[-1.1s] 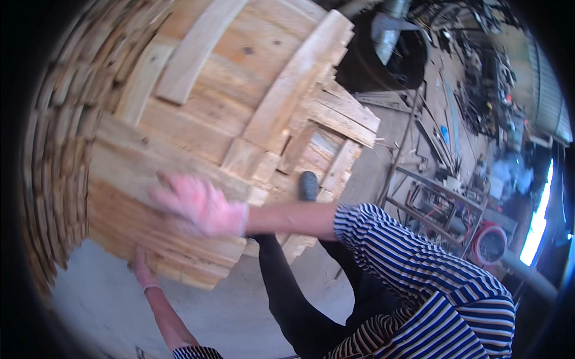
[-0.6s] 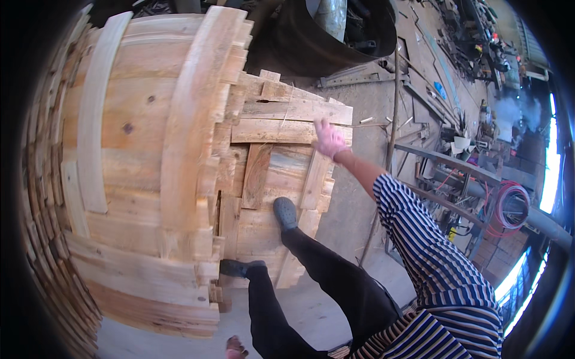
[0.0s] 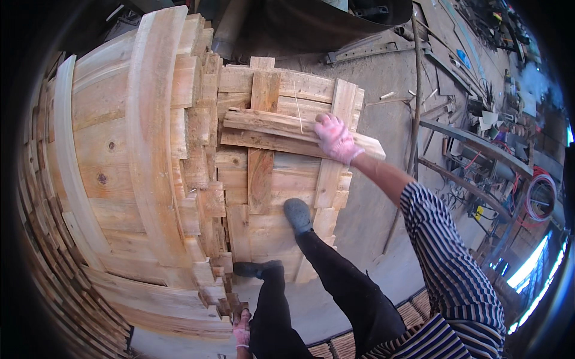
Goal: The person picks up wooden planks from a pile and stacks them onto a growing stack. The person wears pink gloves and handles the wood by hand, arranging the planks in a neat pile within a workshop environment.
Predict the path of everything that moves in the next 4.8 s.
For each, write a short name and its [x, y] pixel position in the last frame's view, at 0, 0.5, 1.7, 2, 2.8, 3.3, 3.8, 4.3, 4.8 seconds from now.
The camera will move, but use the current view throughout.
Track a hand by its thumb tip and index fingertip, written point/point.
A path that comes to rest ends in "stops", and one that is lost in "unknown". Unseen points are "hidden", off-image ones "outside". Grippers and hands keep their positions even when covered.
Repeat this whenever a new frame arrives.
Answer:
light wooden plank: [304, 127] [290, 135] [110, 276] [117, 283] [92, 267] [127, 260] [134, 288] stops
light wooden plank: [293, 144] [279, 149] [166, 323] [165, 320] [125, 296] [135, 296] stops
left hand: [247, 313]/[243, 308] [245, 315]/[241, 310] [151, 313]/[154, 293] [157, 311]/[158, 292] [142, 269]/[118, 272] [158, 258]/[122, 259] [144, 264]/[115, 263] [186, 244]/[136, 221] [173, 236]/[132, 216]
right hand: [317, 137]/[315, 125] [315, 167]/[317, 131] [154, 264]/[118, 255] [145, 280]/[120, 260] [122, 270]/[101, 240] [128, 265]/[115, 247] [230, 280]/[248, 246] [223, 250]/[228, 227] [214, 238]/[232, 215]

